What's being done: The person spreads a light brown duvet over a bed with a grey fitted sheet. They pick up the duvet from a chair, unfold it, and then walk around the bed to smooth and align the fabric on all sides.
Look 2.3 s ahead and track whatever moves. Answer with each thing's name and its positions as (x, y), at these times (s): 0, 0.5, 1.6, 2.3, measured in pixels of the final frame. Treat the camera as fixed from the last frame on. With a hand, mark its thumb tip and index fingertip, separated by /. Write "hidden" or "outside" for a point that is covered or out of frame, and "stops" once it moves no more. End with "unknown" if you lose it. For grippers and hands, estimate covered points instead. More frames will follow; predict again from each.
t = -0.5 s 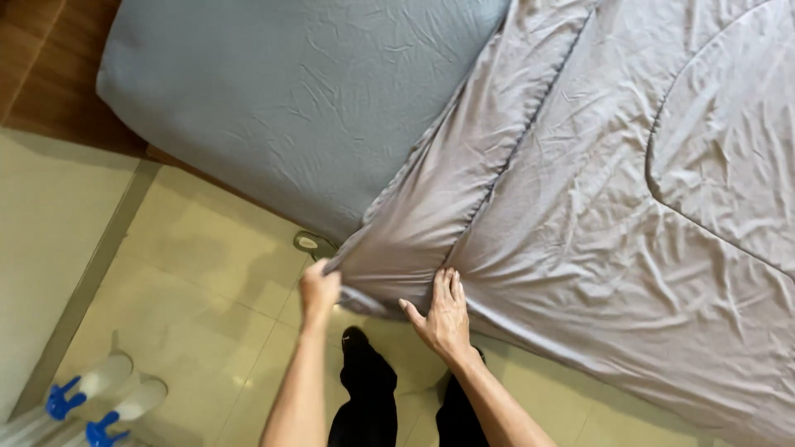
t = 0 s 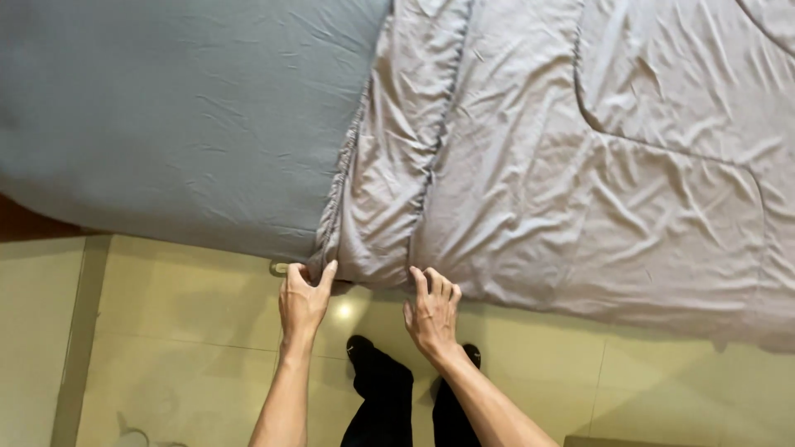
light brown duvet: (609, 161) (616, 178) (771, 184) (723, 200)
left hand: (333, 270)/(309, 269) (302, 265)/(294, 270) (692, 347)/(682, 305) (510, 272)/(490, 275)
right hand: (408, 303)/(415, 267) (406, 288)/(406, 284) (668, 274)/(660, 284) (669, 293)/(666, 305)

